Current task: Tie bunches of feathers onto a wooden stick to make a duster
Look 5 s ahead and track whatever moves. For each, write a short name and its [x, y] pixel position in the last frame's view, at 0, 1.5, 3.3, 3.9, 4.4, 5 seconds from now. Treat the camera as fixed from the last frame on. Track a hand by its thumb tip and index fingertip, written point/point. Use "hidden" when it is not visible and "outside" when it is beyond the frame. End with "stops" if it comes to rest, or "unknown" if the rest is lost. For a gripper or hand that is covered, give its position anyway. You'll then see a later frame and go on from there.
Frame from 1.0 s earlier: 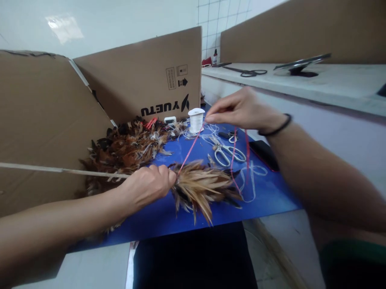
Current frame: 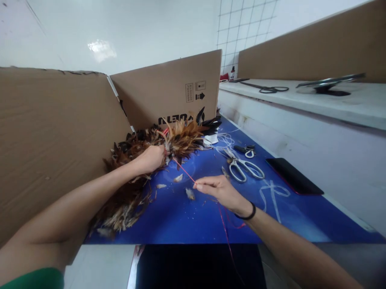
feather duster on wooden stick: [176, 144] [198, 144] [191, 155] [190, 153] [196, 156] [192, 159]
red plastic string: [214, 201] [214, 213] hidden [215, 210] [219, 214] [209, 211]
left hand: [164, 152]/[163, 158] [179, 159]/[176, 168] [183, 167]/[176, 177] [191, 160]/[187, 166] [199, 163]/[195, 169] [194, 164]/[193, 170]
right hand: [197, 187]/[194, 190] [190, 169]/[189, 176] unknown

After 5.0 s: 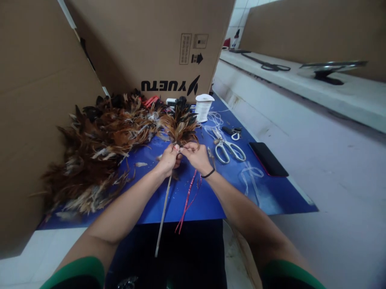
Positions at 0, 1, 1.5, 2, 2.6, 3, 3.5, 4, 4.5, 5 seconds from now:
feather duster on wooden stick: [178, 136] [184, 138] [185, 138] [180, 145] stops
red plastic string: [190, 190] [190, 192] [193, 190] [192, 192] [192, 192] [198, 191] [199, 186] [201, 179] [197, 179] [193, 180]
left hand: [181, 143]/[178, 149] [177, 147]/[176, 152] [182, 148]/[181, 151] [179, 149]/[177, 154] [179, 154]/[178, 156] [181, 157]/[178, 155] [179, 157]/[181, 160] [179, 157]/[179, 159] [180, 158]/[176, 158] [181, 160]/[176, 157]
right hand: [181, 149]/[181, 152] [181, 151]/[184, 152] [182, 151]/[184, 154] [179, 158]/[181, 158] [178, 159]/[182, 161] [185, 158]/[182, 161] [186, 156]/[182, 160] [187, 154]/[181, 152] [182, 158]/[183, 161] [182, 159]/[182, 161]

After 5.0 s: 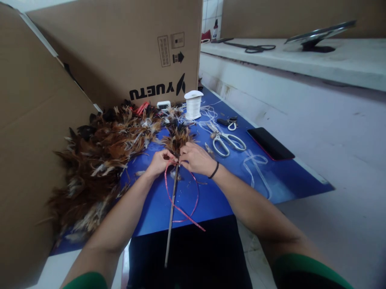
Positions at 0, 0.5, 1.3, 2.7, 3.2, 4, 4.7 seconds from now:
left hand: [180, 162]/[174, 160] [180, 163]/[173, 159] [178, 162]/[179, 163] [177, 165]/[179, 165] [177, 165]/[179, 166] [177, 164]/[180, 164] [174, 159]/[176, 159]
right hand: [180, 161]/[181, 163] [180, 155]/[175, 156] [182, 156]/[176, 153] [181, 155]/[178, 156] [181, 155]/[177, 156] [181, 158]/[178, 157] [181, 155]/[175, 153]

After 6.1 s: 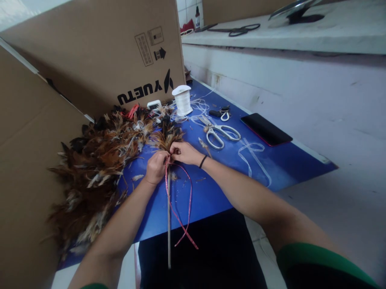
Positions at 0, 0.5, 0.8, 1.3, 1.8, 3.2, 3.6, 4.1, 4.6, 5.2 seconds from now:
right hand: [172, 157]/[171, 155] [173, 157]/[171, 155] [173, 156]/[171, 155] [174, 156]/[172, 155] [174, 155]/[171, 155] [173, 156]/[171, 153] [178, 150]/[173, 149] [174, 156]/[171, 155] stops

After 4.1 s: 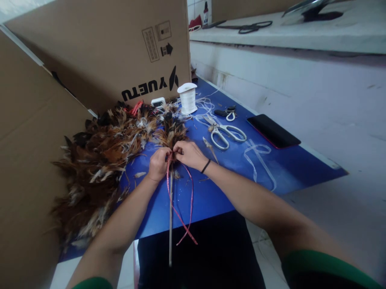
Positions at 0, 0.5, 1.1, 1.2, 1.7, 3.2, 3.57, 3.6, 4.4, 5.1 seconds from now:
left hand: [172, 155]/[171, 156] [172, 156]/[171, 155] [172, 155]/[172, 154] [172, 155]/[172, 154] [172, 155]/[172, 154] [173, 155]/[172, 154] [173, 155]/[172, 153] [173, 155]/[172, 153] [170, 156]/[169, 155] [163, 156]/[168, 155]
right hand: [178, 154]/[174, 153] [177, 154]/[175, 153] [178, 153]/[175, 152] [178, 153]/[174, 151] [179, 152]/[176, 151] [179, 151]/[176, 151] [179, 152]/[176, 152] [179, 151]/[177, 152] [180, 151]/[182, 153] [183, 150]/[183, 152]

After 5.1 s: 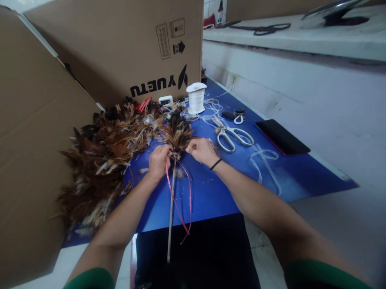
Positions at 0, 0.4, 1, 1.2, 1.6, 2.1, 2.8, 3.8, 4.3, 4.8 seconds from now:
red plastic string: [190, 183] [188, 182] [183, 180] [186, 180] [183, 182] [183, 181] [192, 177] [200, 126] [194, 145] [206, 178]
left hand: [168, 154]/[174, 153] [173, 154]/[173, 155] [175, 150]/[174, 153] [176, 149]/[174, 152] [178, 153]/[176, 153] stops
right hand: [189, 150]/[188, 152] [188, 150]/[188, 152] [188, 150]/[186, 151] [188, 150]/[187, 152] [184, 152]/[184, 155] [182, 153]/[182, 153] [187, 151]/[187, 143] [217, 129]/[215, 122] [184, 153]/[183, 152] [184, 149]/[183, 151]

